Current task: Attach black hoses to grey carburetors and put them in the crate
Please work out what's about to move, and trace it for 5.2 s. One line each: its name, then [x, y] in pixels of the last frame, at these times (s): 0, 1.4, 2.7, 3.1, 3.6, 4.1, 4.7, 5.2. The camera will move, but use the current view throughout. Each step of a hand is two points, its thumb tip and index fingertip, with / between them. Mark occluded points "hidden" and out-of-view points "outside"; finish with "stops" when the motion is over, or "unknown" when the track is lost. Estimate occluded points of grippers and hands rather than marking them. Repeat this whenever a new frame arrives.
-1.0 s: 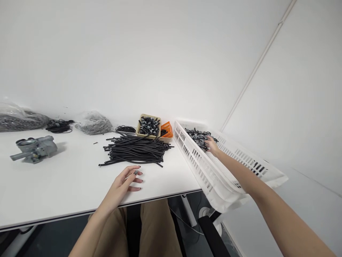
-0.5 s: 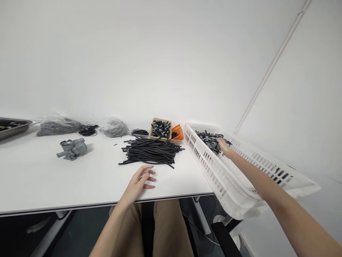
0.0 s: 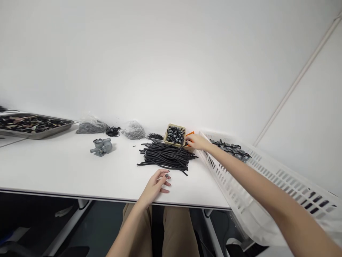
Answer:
grey carburetor: [103, 147] [103, 147] [176, 181] [176, 181] [176, 185] stops
metal cap with black tip: hidden [200, 183] [185, 175] [183, 171] stops
left hand: [168, 174]/[169, 173] [95, 153]/[92, 149] [180, 187]/[173, 168] [181, 184]/[175, 173] stops
right hand: [188, 141]/[185, 140] [201, 182]/[201, 175] [188, 173]/[191, 165] [183, 173]/[182, 165] [181, 173]/[178, 171] stops

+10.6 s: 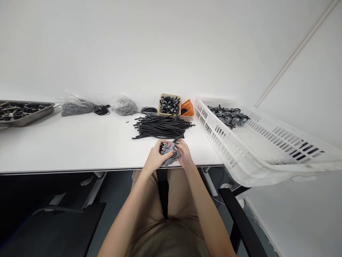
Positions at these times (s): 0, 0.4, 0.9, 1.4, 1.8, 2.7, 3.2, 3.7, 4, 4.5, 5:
grey carburetor: [168, 152] [169, 153] [168, 153] [169, 153] [168, 153] [159, 150] [160, 155] [158, 151] [155, 146] stops
metal cap with black tip: [175, 141] [174, 142] [175, 142] [176, 141] [176, 140] [159, 134] [164, 136] [158, 135] [150, 133] stops
black rubber hose: hidden hidden hidden hidden hidden hidden hidden [176, 100] [188, 136] [187, 143] [183, 142]
left hand: [172, 151]/[169, 144] [173, 151]/[169, 144] [173, 151]/[169, 145] [172, 152]/[169, 144] [172, 153]/[169, 144] [155, 138]/[161, 139] [159, 142]/[164, 142] [157, 139]/[159, 140] [152, 136]/[153, 138] stops
right hand: [175, 143]/[175, 143] [174, 143]/[170, 141] [174, 143]/[170, 143] [177, 140]/[175, 137] [175, 141]/[175, 138] [162, 127]/[158, 130] [163, 123]/[158, 118] [176, 117]/[174, 114] [178, 136]/[177, 136] [186, 137]/[181, 143] [168, 144]/[169, 147]

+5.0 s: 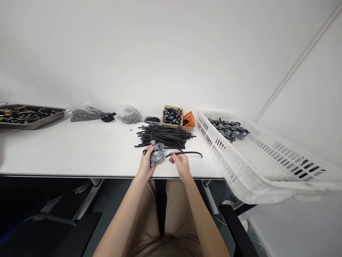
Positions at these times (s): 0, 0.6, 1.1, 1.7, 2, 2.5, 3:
black rubber hose: [184, 153] [182, 155] [182, 156] [176, 149] [175, 146] [175, 146] [174, 143]
right hand: [170, 154]/[170, 156] [168, 154]/[168, 157] [164, 158]/[166, 159] [166, 157]/[171, 155] [166, 158]/[174, 149] [166, 158]/[175, 150] [165, 160]/[171, 154]

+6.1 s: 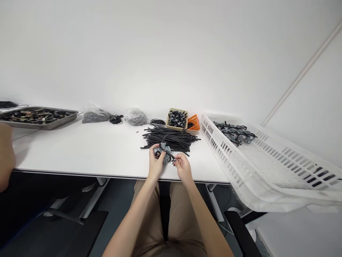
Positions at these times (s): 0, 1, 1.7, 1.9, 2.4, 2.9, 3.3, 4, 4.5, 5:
grey carburetor: [164, 153] [162, 156] [187, 156] [244, 153] [282, 130] [239, 138] [237, 139] hidden hidden hidden
black rubber hose: [170, 155] [164, 156] [187, 157] [269, 144] [275, 122] hidden hidden hidden hidden hidden
left hand: [165, 151]/[159, 145] [154, 147]/[159, 145] [166, 148]/[165, 146] [166, 148]/[166, 147] [169, 151]/[168, 150] [170, 152]/[170, 151] [171, 153]/[171, 152] [173, 156]/[172, 156] [172, 158]/[172, 158] [171, 160]/[172, 159]
right hand: [173, 159]/[174, 159] [168, 163]/[175, 147] [181, 159]/[193, 150] [232, 158]/[265, 157] [281, 139]/[286, 124] [243, 143]/[241, 135] [241, 137]/[244, 133] [210, 131]/[206, 128] [173, 127]/[173, 127] [180, 123]/[180, 124]

